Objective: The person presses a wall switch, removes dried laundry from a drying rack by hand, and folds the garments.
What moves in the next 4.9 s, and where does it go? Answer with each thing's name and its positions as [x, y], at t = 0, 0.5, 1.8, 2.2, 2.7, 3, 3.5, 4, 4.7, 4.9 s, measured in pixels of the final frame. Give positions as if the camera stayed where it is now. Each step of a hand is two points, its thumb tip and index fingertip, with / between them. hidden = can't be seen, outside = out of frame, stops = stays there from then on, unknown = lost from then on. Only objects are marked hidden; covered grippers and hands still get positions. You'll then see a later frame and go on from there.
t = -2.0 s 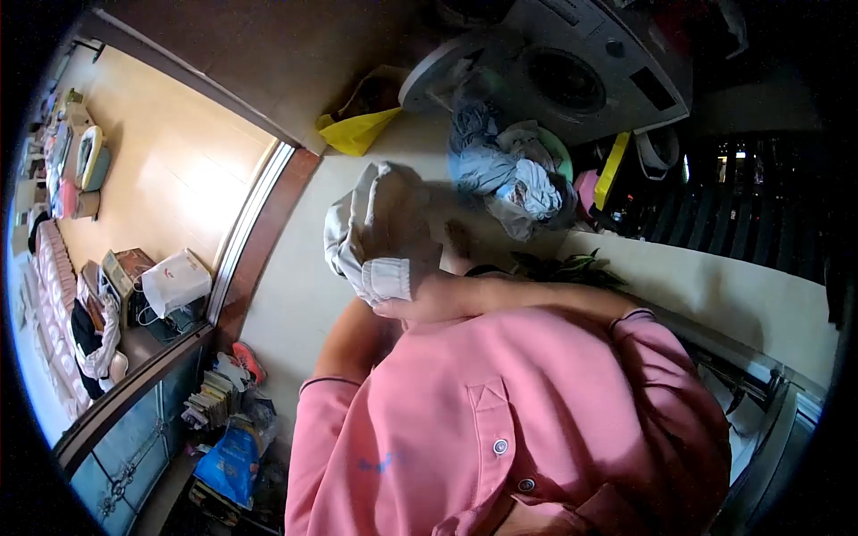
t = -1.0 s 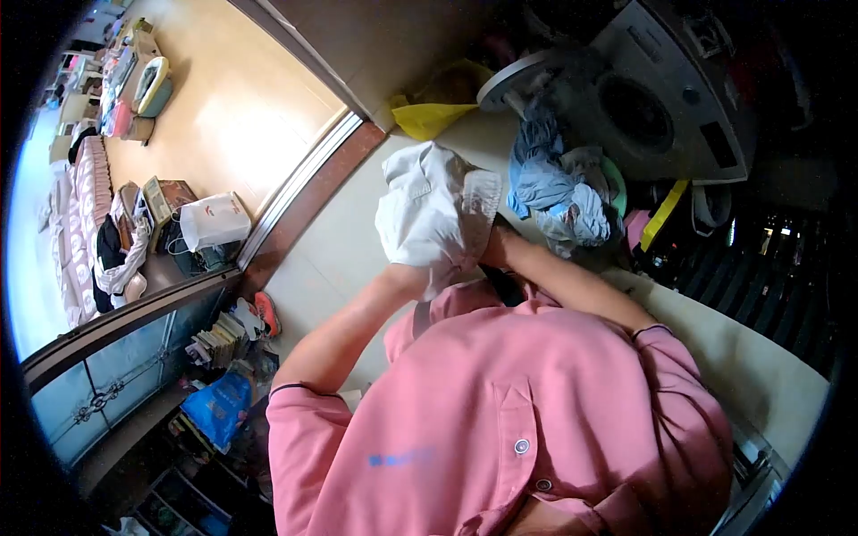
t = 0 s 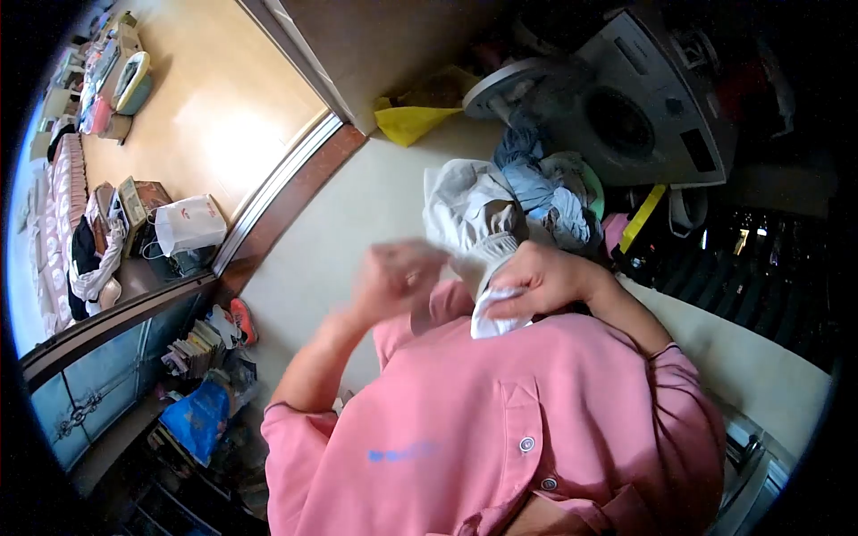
light beige trousers: [473, 218] [464, 251] [487, 207] [476, 199] [470, 184] [415, 191] [456, 195] [450, 202] [531, 178] [572, 182]
small white cloth: [493, 308] [498, 324] [667, 180] [738, 112] hidden hidden hidden hidden hidden hidden
left hand: [442, 278]/[453, 267] [458, 243]/[467, 230] [465, 230]/[471, 219] [454, 226]/[462, 199] [476, 212]/[472, 179] [418, 222]/[429, 184] [362, 215]/[373, 210] [409, 204]/[412, 194] [479, 230]/[452, 221] [484, 186]/[446, 164]
right hand: [491, 310]/[506, 305] [494, 337]/[502, 325] [662, 175]/[649, 172] [680, 121]/[675, 118] [542, 167]/[535, 155] [479, 212]/[483, 188] [473, 135]/[447, 147] [519, 145]/[518, 146] [591, 129]/[565, 110] [680, 180]/[657, 123]

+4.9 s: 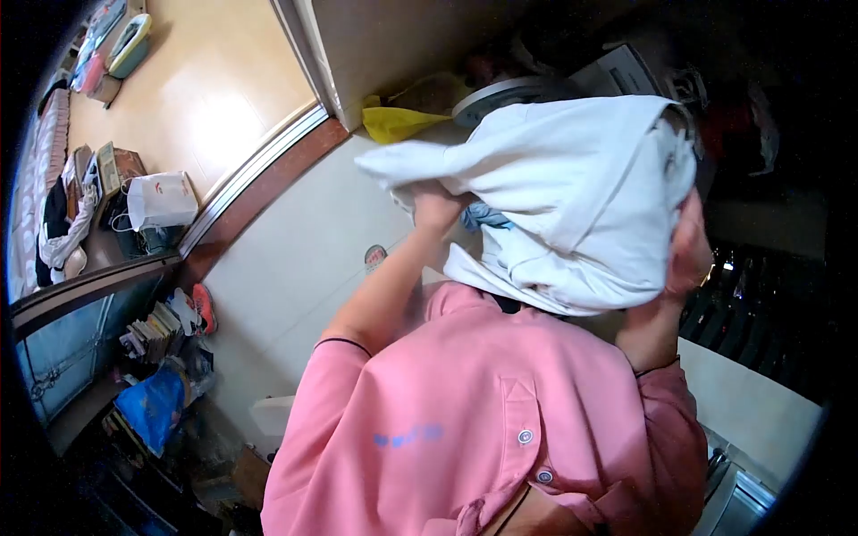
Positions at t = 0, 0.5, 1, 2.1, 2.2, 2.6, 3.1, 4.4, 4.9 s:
light beige trousers: [563, 198] [530, 157] [438, 112] [507, 183] [514, 203] [528, 189] [566, 218] [511, 187] [518, 184]
left hand: [468, 194]/[431, 167] [340, 143]/[341, 134] [258, 151]/[243, 153] [387, 194]/[389, 187] [400, 200]/[402, 198] [366, 198]/[362, 175] [513, 237]/[509, 224] [413, 113]/[476, 100] [384, 163]/[376, 147]
right hand: [683, 207]/[662, 149] [669, 161]/[658, 146] [627, 159]/[632, 154] [583, 157]/[550, 147] [576, 167]/[544, 158] unknown

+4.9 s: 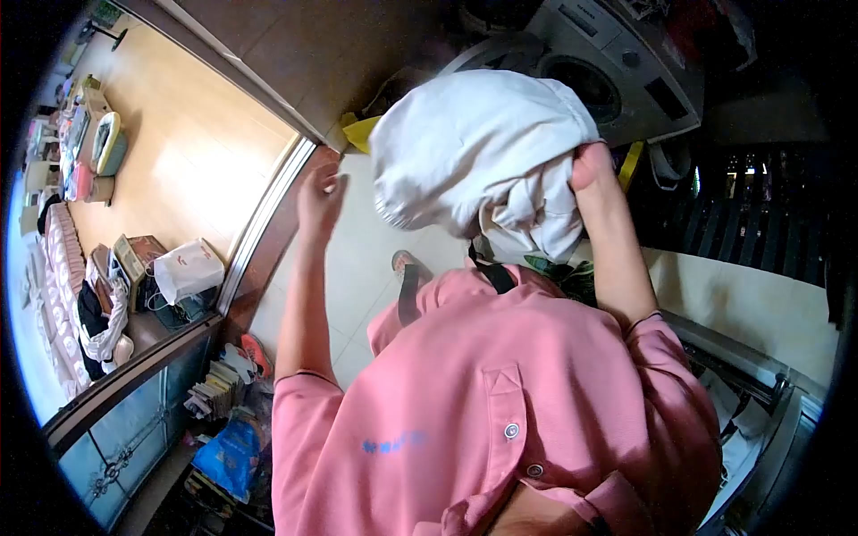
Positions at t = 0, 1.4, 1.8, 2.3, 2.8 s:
light beige trousers: [483, 158] [397, 178] [380, 186] [417, 165] [444, 208]
left hand: [353, 181]/[343, 168] [347, 193]/[327, 159] [412, 220]/[389, 174] [392, 174]/[388, 147] [463, 219]/[464, 211]
right hand: [567, 107]/[543, 100] [473, 121]/[468, 103] [402, 168]/[371, 164] [489, 195]/[485, 170] [477, 228]/[461, 227]

